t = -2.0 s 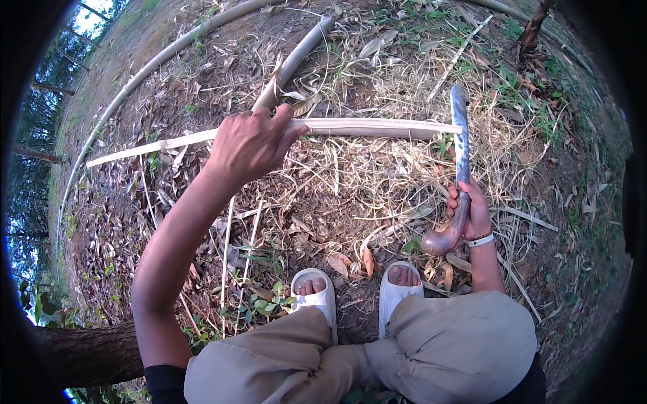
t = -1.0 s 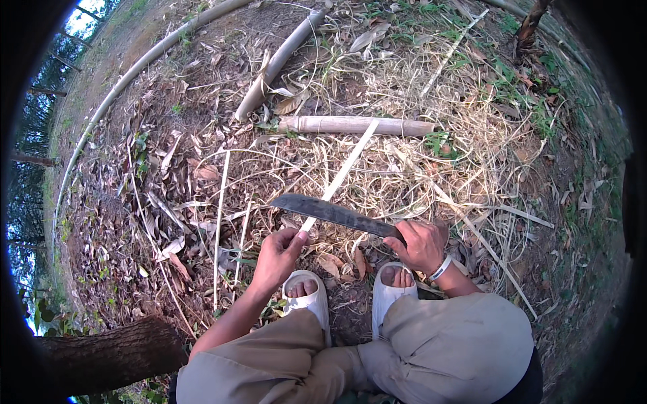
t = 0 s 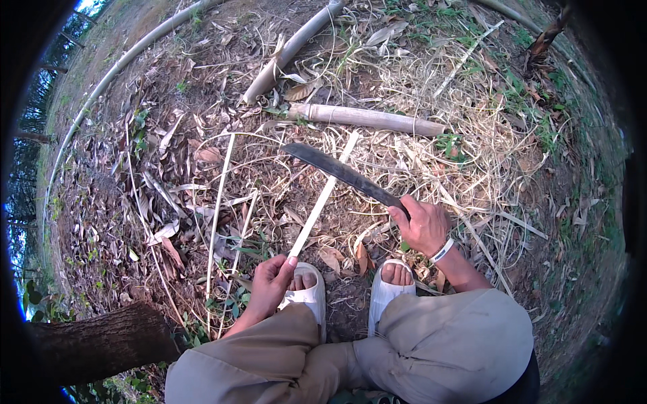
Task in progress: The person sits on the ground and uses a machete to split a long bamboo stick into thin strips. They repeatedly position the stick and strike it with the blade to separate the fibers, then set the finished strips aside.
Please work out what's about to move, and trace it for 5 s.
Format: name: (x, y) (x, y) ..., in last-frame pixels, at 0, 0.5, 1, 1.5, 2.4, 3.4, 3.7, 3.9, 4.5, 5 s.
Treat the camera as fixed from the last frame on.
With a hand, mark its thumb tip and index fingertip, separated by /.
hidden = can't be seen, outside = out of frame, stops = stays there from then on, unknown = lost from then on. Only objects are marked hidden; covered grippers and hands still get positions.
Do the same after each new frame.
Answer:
machete with curved wooden handle: (366, 187) (359, 204) (427, 148) (330, 250) (355, 204) (434, 171) (461, 145) (468, 149) (343, 233) (348, 209)
long flat bamboo strip: (303, 237) (307, 247) (286, 235) (307, 227) (309, 221) (363, 238) (346, 223) (326, 198) (322, 217) (312, 217)
left hand: (294, 260)/(292, 279) (292, 272)/(292, 288) (275, 262)/(275, 275) (292, 249)/(298, 252) (291, 246)/(302, 254) (333, 283)/(337, 280) (301, 276)/(303, 275) (302, 249)/(310, 253) (303, 252)/(302, 256) (295, 252)/(292, 258)
right hand: (389, 211)/(407, 211) (387, 215)/(405, 213) (434, 178)/(436, 189) (354, 266)/(368, 252) (391, 230)/(407, 223) (413, 170)/(415, 171) (455, 124)/(451, 131) (459, 162)/(445, 172) (363, 247)/(378, 241) (367, 237)/(384, 233)

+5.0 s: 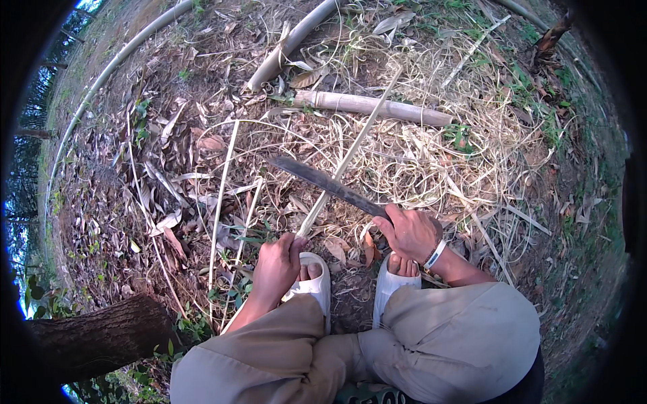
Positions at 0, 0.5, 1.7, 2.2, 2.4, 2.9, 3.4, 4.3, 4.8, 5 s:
machete with curved wooden handle: (354, 198) (366, 191) (379, 177) (392, 151) (364, 201) (420, 122) (413, 120) (385, 165) (423, 131) (375, 172)
long flat bamboo strip: (317, 206) (320, 209) (317, 198) (324, 200) (321, 198) (323, 198) (322, 184) (333, 196) (332, 195) (321, 196)
left hand: (300, 242)/(296, 248) (298, 248)/(292, 257) (281, 277)/(275, 286) (286, 276)/(280, 284) (285, 276)/(280, 284) (282, 281)/(276, 290) (292, 253)/(295, 262) (303, 243)/(313, 252) (295, 255)/(306, 264) (287, 251)/(303, 264)
right hand: (374, 227)/(390, 223) (386, 207)/(403, 206) (403, 192)/(417, 188) (410, 167)/(422, 170) (388, 205)/(402, 197) (428, 141)/(437, 150) (429, 143)/(434, 156) (405, 187)/(417, 190) (432, 149)/(440, 160) (398, 190)/(411, 190)

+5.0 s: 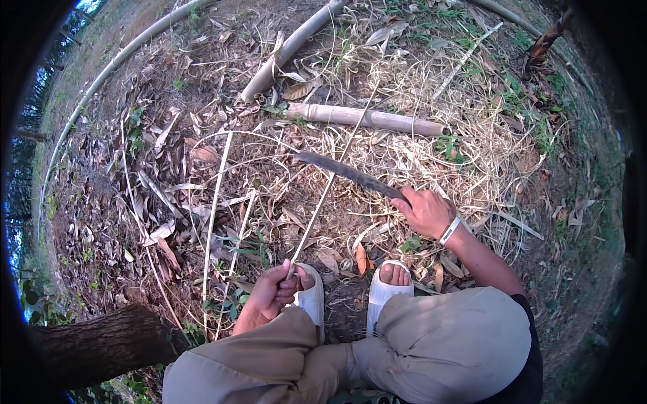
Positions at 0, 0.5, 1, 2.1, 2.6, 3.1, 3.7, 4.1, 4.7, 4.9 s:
machete with curved wooden handle: (372, 184) (364, 216) (373, 181) (408, 138) (369, 187) (359, 179) (367, 152) (385, 137) (412, 116) (383, 145)
left hand: (285, 260)/(301, 273) (288, 262)/(301, 275) (289, 261)/(303, 275) (284, 268)/(294, 281) (293, 268)/(302, 281) (289, 264)/(300, 278) (286, 267)/(297, 283) (281, 272)/(291, 288) (287, 271)/(299, 288) (280, 275)/(292, 292)
right hand: (395, 201)/(408, 201) (388, 212)/(403, 205) (397, 195)/(410, 192) (428, 154)/(437, 168) (392, 199)/(403, 196) (378, 189)/(392, 187) (389, 165)/(401, 170) (403, 152)/(414, 157) (426, 133)/(434, 145) (406, 153)/(417, 154)

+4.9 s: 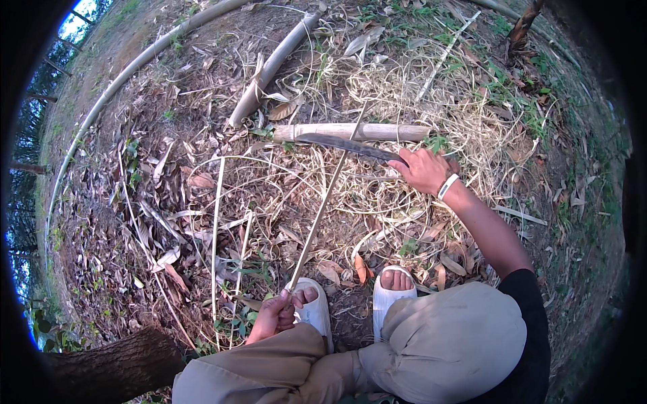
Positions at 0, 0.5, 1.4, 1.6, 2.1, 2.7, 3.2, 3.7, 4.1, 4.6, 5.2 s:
machete with curved wooden handle: (372, 153) (395, 142) (395, 130) (390, 127) (388, 128) (381, 138) (386, 138) (369, 165) (383, 137) (341, 205) (361, 175)
long flat bamboo strip: (319, 214) (319, 215) (305, 208) (303, 210) (299, 208) (299, 214) (294, 212) (295, 211) (296, 213) (293, 212) (303, 212)
left hand: (283, 290)/(297, 305) (283, 290)/(298, 307) (267, 291)/(269, 296) (265, 291)/(266, 296) (257, 284)/(257, 290) (262, 287)/(263, 291) (254, 287)/(256, 291) (263, 288)/(265, 293) (264, 284)/(264, 292) (268, 278)/(267, 286) (277, 272)/(274, 283)
right hand: (395, 158)/(407, 158) (409, 157)/(408, 166) (402, 135)/(404, 146) (395, 133)/(396, 140) (392, 135)/(396, 146) (390, 147)/(397, 158) (392, 149)/(396, 155) (379, 174)/(389, 183) (388, 145)/(391, 157) (361, 212)/(372, 215) (370, 188)/(377, 199)

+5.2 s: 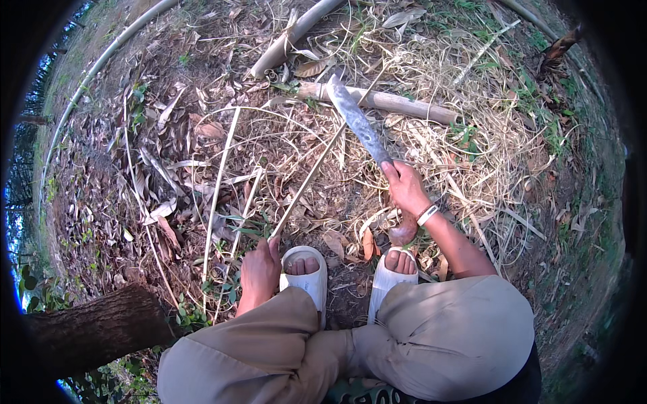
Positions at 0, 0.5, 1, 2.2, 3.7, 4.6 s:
machete with curved wooden handle: (376, 149) (314, 227) (325, 216) (409, 128) (386, 162) (340, 199)
long flat bamboo strip: (308, 179) (305, 181) (304, 189) (320, 189) (325, 191) (327, 194)
left hand: (273, 239)/(268, 251) (277, 239)/(274, 251) (276, 243)/(287, 252) (281, 252)/(287, 265) (286, 255)/(291, 273) (297, 244)/(302, 262)
right hand: (384, 164)/(388, 177) (337, 237)/(348, 236) (351, 229)/(363, 234) (412, 137)/(410, 152) (397, 173)/(399, 188) (360, 209)/(368, 223)

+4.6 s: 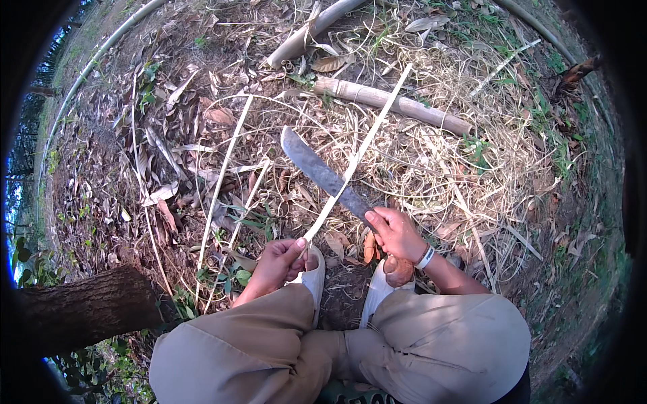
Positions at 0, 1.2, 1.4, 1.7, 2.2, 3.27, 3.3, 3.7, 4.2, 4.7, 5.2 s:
machete with curved wooden handle: (350, 199) (338, 215) (362, 189) (449, 162) (499, 112) (325, 118) (338, 114) (419, 131) (380, 131) (366, 136) (373, 122)
long flat bamboo strip: (338, 193) (351, 201) (342, 189) (263, 7) hidden (152, 119) (153, 125) (199, 40) (284, 137) (245, 149) (243, 146)
left hand: (302, 239)/(305, 258) (325, 245)/(323, 253) (312, 237)/(314, 244) (182, 136)/(195, 137) unknown
right hand: (369, 211)/(375, 226) (351, 218)/(356, 248) (381, 200)/(373, 229) (434, 182)/(436, 183) (487, 143)/(478, 128) (398, 182)/(392, 147) (400, 178)/(396, 144) (452, 201)/(457, 178) (443, 205)/(448, 164) (430, 204)/(430, 173) (415, 197)/(419, 177)

